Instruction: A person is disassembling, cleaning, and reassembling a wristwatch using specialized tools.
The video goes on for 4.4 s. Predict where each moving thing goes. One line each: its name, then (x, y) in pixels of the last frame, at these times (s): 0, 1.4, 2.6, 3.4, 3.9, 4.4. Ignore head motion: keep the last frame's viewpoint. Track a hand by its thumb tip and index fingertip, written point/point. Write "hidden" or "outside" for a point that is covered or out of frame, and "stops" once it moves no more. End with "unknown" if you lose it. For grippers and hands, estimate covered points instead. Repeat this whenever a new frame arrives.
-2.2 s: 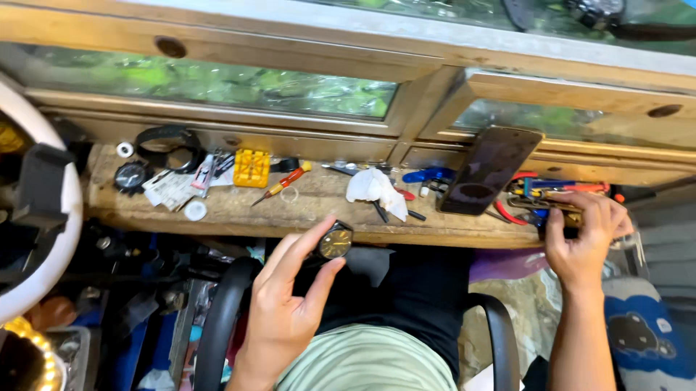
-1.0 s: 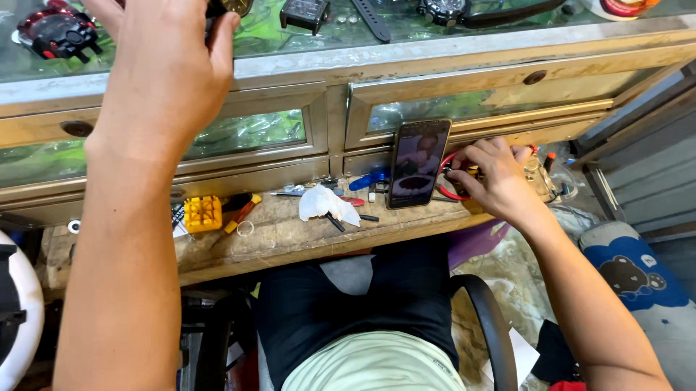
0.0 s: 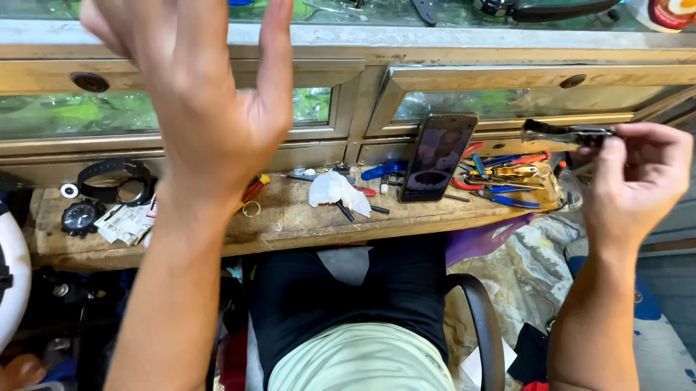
silver metal bracelet watch: (571, 135) (331, 251) (220, 243) (189, 272) (234, 272) (266, 274)
red and yellow screwdriver: (254, 188) (254, 188) (254, 188) (248, 193) (356, 171) (346, 210)
right hand: (608, 139)/(614, 135) (362, 272)/(366, 264) (436, 221)/(432, 214) (252, 194)/(246, 187) (350, 169)/(344, 159) (339, 203)/(333, 190)

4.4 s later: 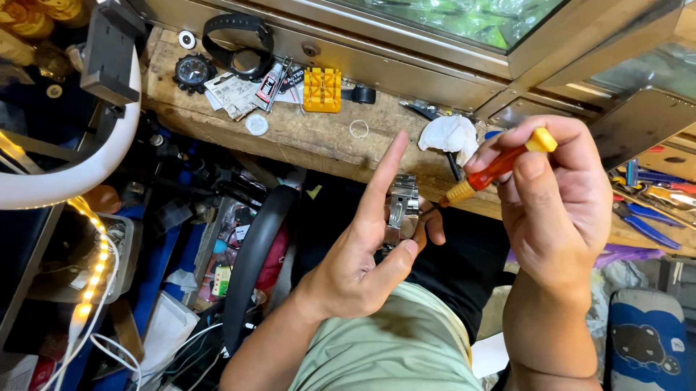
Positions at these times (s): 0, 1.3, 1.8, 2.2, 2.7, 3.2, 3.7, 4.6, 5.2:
silver metal bracelet watch: (401, 209) (412, 216) (414, 219) (423, 204) (416, 190) (387, 167) (381, 175) (367, 179) (365, 179)
red and yellow screwdriver: (495, 169) (483, 176) (483, 178) (471, 187) (448, 179) (408, 154) (405, 160) (389, 164) (387, 162)
small watchmaker's hammer: (512, 158) (512, 158) (512, 158) (512, 158) (512, 158) (512, 158) hidden hidden (552, 75)
left hand: (415, 240)/(401, 138) (425, 246)/(433, 158) (426, 248)/(440, 171) (436, 224)/(446, 220) (422, 213)/(422, 217) (393, 194)/(403, 196) (389, 201)/(399, 198) (376, 210)/(386, 207) (375, 209)/(385, 207)
right hand: (532, 159)/(515, 140) (518, 165)/(499, 144) (515, 167)/(499, 148) (490, 179)/(486, 160) (518, 201)/(518, 149) (626, 207)/(623, 199) (510, 183)/(525, 163) (497, 154)/(502, 157) (568, 97)/(574, 72)

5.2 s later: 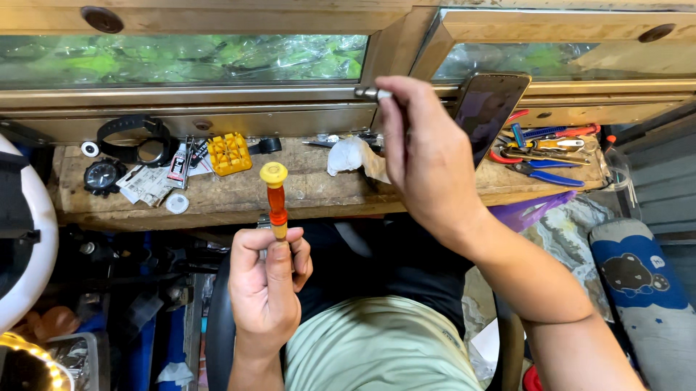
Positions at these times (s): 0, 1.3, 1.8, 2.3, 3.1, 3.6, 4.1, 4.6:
silver metal bracelet watch: (264, 223) (324, 244) (326, 255) (326, 254) (324, 237) (324, 235) (288, 228) (287, 231)
red and yellow screwdriver: (276, 202) (384, 183) (379, 195) (379, 196) (374, 208) (361, 202) (321, 191) (321, 194)
small watchmaker's hammer: (372, 93) (406, 189) (402, 202) (401, 205) (394, 214) (389, 206) (367, 255) (460, 169)
left hand: (281, 246)/(293, 240) (335, 263)/(332, 193) (338, 273)/(335, 202) (335, 278)/(334, 203) (340, 250)/(344, 250) (338, 247)/(340, 251) (305, 236)/(306, 242) (301, 238)/(301, 250)
right hand: (387, 107)/(384, 87) (368, 212)/(390, 195) (362, 227)/(385, 209) (358, 231)/(380, 211) (350, 238)/(362, 214) (359, 230)/(371, 197) (378, 264)/(359, 252) (444, 240)/(424, 212)

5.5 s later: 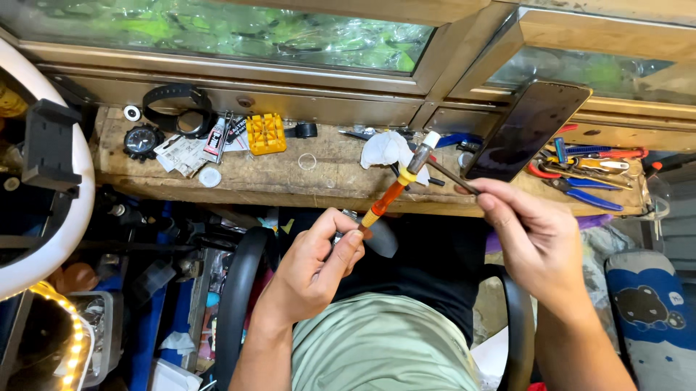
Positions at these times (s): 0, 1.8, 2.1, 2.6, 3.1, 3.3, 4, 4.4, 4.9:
silver metal bracelet watch: (345, 222) (338, 219) (338, 218) (362, 227) (364, 245) (367, 244) (377, 245) (380, 252) (382, 255)
red and yellow screwdriver: (386, 199) (382, 193) (383, 192) (410, 207) (417, 212) (419, 214) (421, 226) (420, 241) (417, 245)
small watchmaker's hammer: (423, 153) outside outside hidden hidden hidden hidden hidden hidden
left hand: (356, 235)/(350, 247) (353, 230)/(353, 241) (353, 230)/(354, 240) (378, 238)/(375, 246) (385, 248)/(383, 241) (386, 247)/(388, 237) (390, 251)/(409, 218) (390, 259)/(410, 223) (387, 266)/(410, 229)
right hand: (523, 181)/(511, 165) outside outside (423, 213)/(411, 164) (424, 207)/(417, 209) (427, 211)/(419, 213) (434, 224)/(425, 224) (434, 244)/(411, 231) (426, 246)/(408, 243)

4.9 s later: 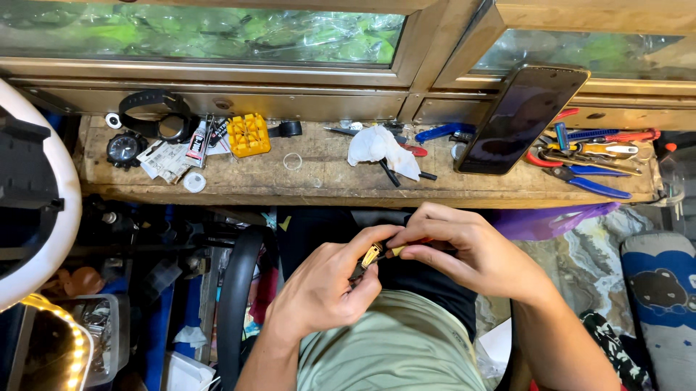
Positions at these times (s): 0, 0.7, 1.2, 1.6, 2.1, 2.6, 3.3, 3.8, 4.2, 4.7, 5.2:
silver metal bracelet watch: (368, 260) (362, 260) (365, 261) (364, 263) (358, 255) (353, 230) (352, 226) (338, 225) (318, 217) stops
red and yellow screwdriver: (400, 251) (399, 252) (399, 252) (399, 255) (408, 246) (394, 247) (389, 238) (431, 206) (425, 184) (403, 148) (409, 152)
left hand: (372, 271)/(397, 232) (370, 274)/(390, 232) (386, 276)/(393, 237) (391, 281)/(397, 241) (389, 272)/(392, 227) (357, 257)/(359, 183) (364, 257)/(344, 174) (342, 243)/(318, 171) (318, 230)/(279, 165) (322, 225)/(280, 163) (336, 226)/(270, 171)
right hand: (409, 252)/(391, 248) (411, 258)/(392, 245) (407, 256)/(389, 248) (410, 260)/(392, 250) (415, 250)/(400, 241) (372, 247)/(371, 223) (375, 240)/(369, 228) (408, 214)/(410, 205) (428, 185)/(424, 169) (411, 157)/(411, 143) (381, 187)/(373, 170)

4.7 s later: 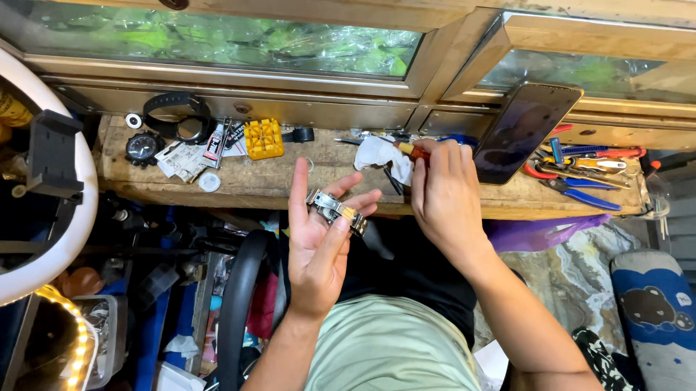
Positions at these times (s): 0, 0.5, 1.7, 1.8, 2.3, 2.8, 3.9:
silver metal bracelet watch: (336, 211) (336, 210) (374, 209) (372, 209) (380, 220) (362, 217) (317, 194)
crumpled white tissue: (382, 155) (382, 155) (382, 155) (382, 155) (382, 155) (382, 155) (371, 136)
black tweezers: (349, 141) (349, 141) (349, 141) (349, 141) (349, 141) (349, 141) (379, 134)
left hand: (341, 218)/(301, 160) (354, 219)/(292, 167) (351, 212)/(376, 194) (350, 213)/(374, 193) (365, 212)/(392, 209) (350, 211)/(362, 207) (308, 193)/(306, 192)
right hand: (421, 160)/(422, 147) (396, 185)/(389, 169) (405, 213)/(405, 199) (403, 211)/(406, 195) (399, 225)/(401, 200) (394, 207)/(389, 193) (397, 119)/(394, 106)

